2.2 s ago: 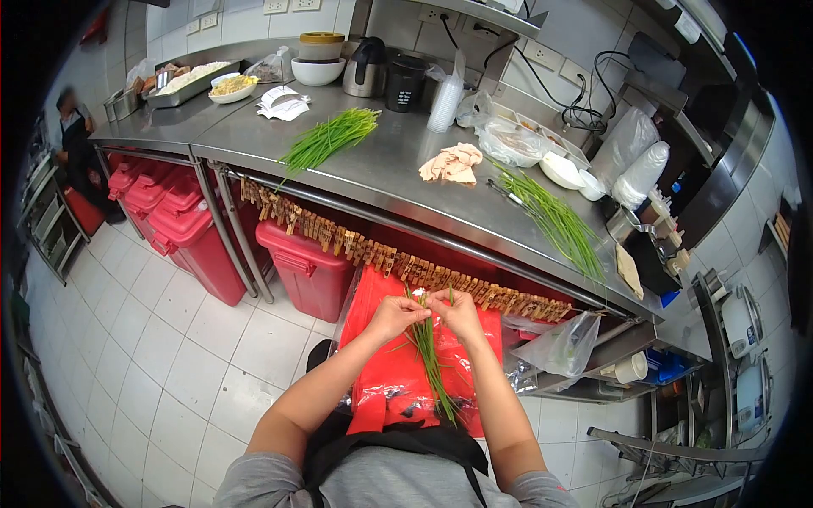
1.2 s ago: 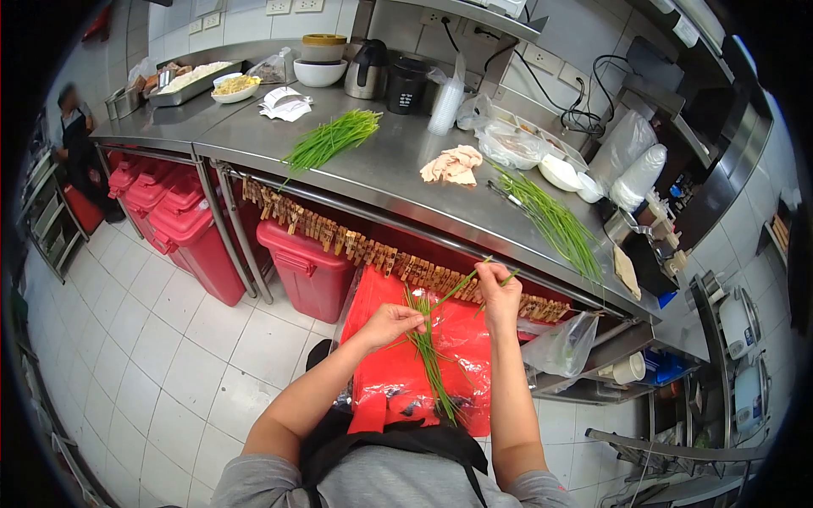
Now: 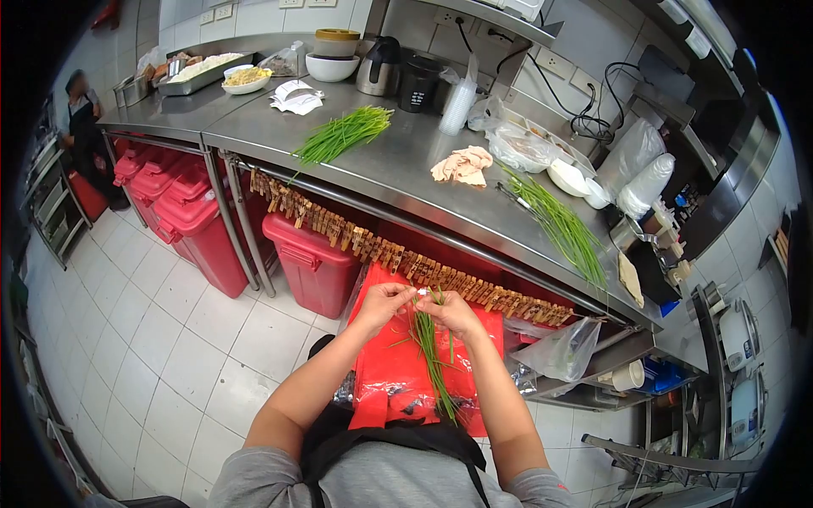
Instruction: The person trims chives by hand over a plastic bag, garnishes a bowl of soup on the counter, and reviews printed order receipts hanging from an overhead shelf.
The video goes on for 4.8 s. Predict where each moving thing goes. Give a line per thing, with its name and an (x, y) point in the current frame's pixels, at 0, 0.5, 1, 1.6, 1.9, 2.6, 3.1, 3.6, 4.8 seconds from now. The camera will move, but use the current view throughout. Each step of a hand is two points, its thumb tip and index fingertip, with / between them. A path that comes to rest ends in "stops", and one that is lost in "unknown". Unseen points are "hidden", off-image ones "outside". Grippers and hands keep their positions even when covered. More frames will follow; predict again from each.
handful of trimmed chives: (445, 309) (458, 303) (470, 291) (431, 315) (441, 314) (458, 305) (485, 291) (436, 306) (428, 309)
left hand: (410, 289)/(413, 291) (423, 306)/(430, 307) (415, 306)/(419, 314) (406, 305)/(408, 302) (405, 304)/(405, 302) (425, 301)/(426, 306) (413, 299)/(416, 300) (415, 305)/(413, 299) (408, 308)/(406, 306)
right hand: (419, 303)/(418, 307) (439, 284)/(437, 286) (459, 274)/(454, 276) (423, 320)/(432, 318) (426, 321)/(437, 319) (433, 299)/(435, 293) (466, 279)/(466, 278) (421, 307)/(419, 306) (423, 314)/(423, 308)

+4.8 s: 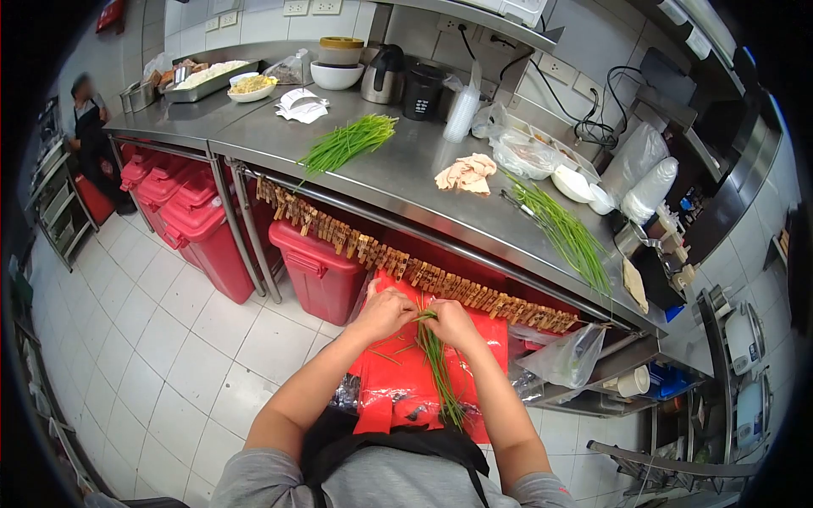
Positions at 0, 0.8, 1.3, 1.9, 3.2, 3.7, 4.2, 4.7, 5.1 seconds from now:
handful of trimmed chives: (432, 316) (491, 278) (500, 257) (384, 129) (377, 143) hidden hidden hidden hidden
left hand: (413, 315)/(411, 314) (421, 320)/(430, 323) (407, 310)/(416, 317) (416, 347)/(418, 349) (416, 347)/(417, 350) (416, 348)/(415, 353) (423, 363)/(427, 357) (421, 350)/(422, 349) (428, 316)/(431, 311)
right hand: (427, 321)/(428, 315) (480, 257)/(476, 258) (491, 240)/(487, 243) (393, 85)/(389, 102) (387, 96)/(395, 105) (392, 102)/(393, 115) (425, 310)/(420, 309) (443, 331)/(440, 335) (438, 330)/(434, 334)

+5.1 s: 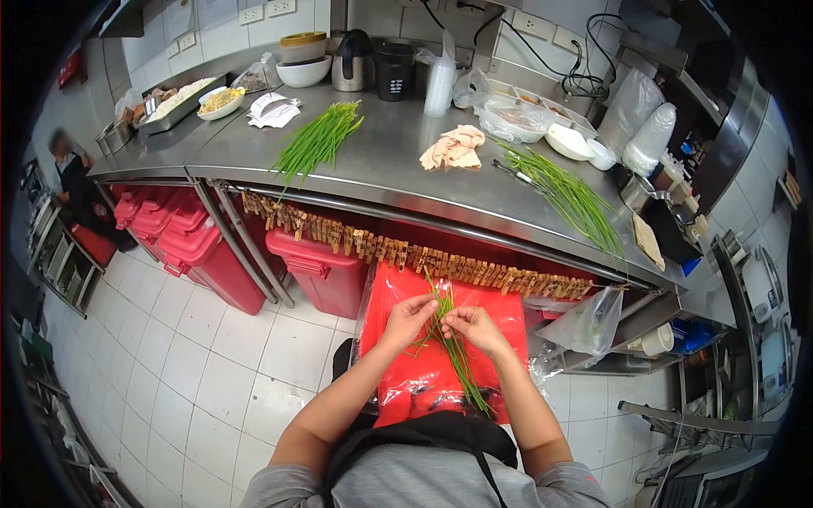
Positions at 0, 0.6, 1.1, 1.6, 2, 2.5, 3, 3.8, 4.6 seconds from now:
chive stalk: hidden hidden hidden hidden (448, 314) (467, 278) (413, 228) (356, 142) (356, 142)
left hand: (435, 305)/(438, 298) (403, 275)/(408, 275) (406, 297)/(403, 295) (441, 311)/(445, 299) (449, 310)/(446, 311) (431, 307)/(437, 310) (424, 338)/(425, 336) (420, 333)/(427, 318) (426, 290)/(422, 281)
right hand: (448, 317)/(444, 322) (462, 327)/(459, 331) (475, 323)/(473, 327) (470, 315)/(467, 323) (453, 302)/(450, 294) (493, 258)/(488, 258) (411, 168)/(406, 172) (440, 310)/(447, 300) (456, 306)/(449, 298)

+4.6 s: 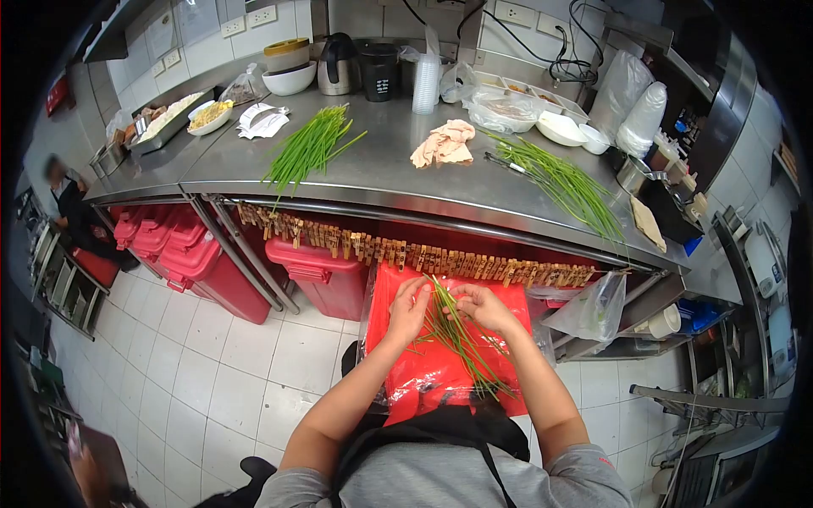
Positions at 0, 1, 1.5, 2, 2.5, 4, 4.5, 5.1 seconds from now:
chive stalk: hidden hidden hidden hidden (446, 318) (450, 293) (449, 289) (444, 257)
left hand: (426, 288)/(422, 279) (420, 283)/(425, 276) (427, 298)/(427, 299) (436, 304)/(437, 292) (435, 300)/(437, 296) (439, 304)/(448, 306) (430, 303)/(443, 307) (421, 306)/(431, 313)
right hand: (458, 302)/(450, 295) (430, 319)/(432, 321) (444, 308)/(445, 311) (448, 308)/(450, 311) (448, 307)/(451, 308) (460, 264)/(462, 259) (471, 251)/(473, 246) (481, 220)/(484, 211)

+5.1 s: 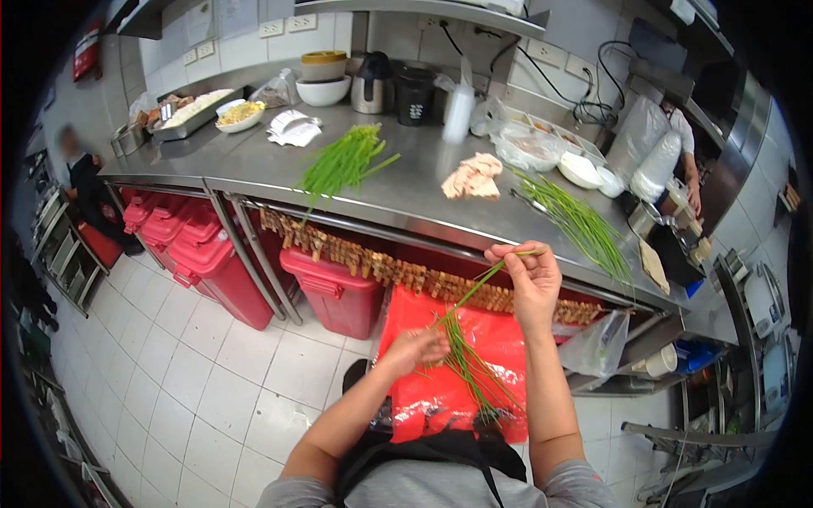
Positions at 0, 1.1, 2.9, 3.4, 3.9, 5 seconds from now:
chive stalk: (475, 287) (367, 159) hidden hidden hidden hidden
left hand: (436, 331)/(445, 339) (437, 354)/(441, 347) unknown
right hand: (512, 255)/(516, 248) (375, 119)/(388, 118) unknown

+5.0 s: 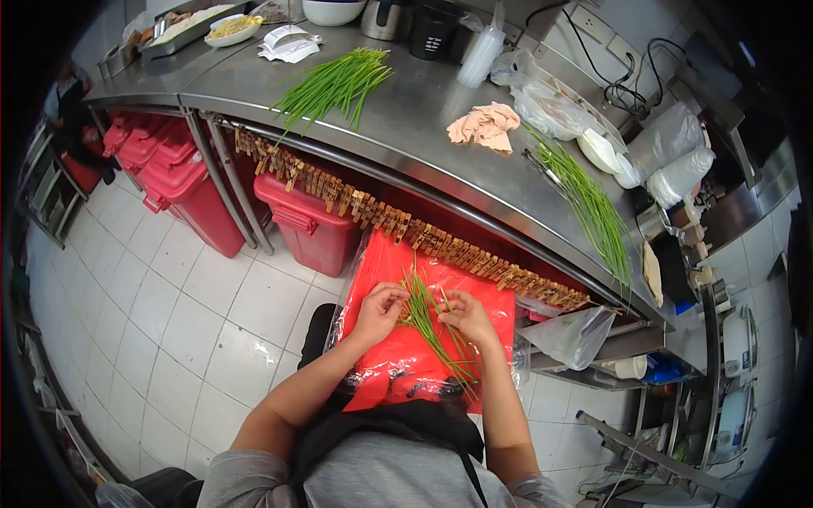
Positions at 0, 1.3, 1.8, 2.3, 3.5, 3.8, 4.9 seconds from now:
bunch of untrimmed chives: (427, 328) (435, 326) (438, 326) (440, 327) (458, 354) stops
few chive stalks: hidden hidden hidden (442, 311) (462, 291) (462, 294) (506, 291)
left hand: (399, 301)/(407, 297) (409, 252)/(409, 261) (416, 264)/(417, 264) (426, 285)/(429, 286) (433, 291)/(442, 292) (435, 301)/(443, 302) (426, 300)/(432, 305)
right hand: (442, 311)/(442, 296) (449, 309)/(446, 311) (449, 311)/(447, 315) (447, 313)/(443, 319) (461, 295)/(458, 291) (464, 291)/(463, 289) (480, 290)/(479, 288)

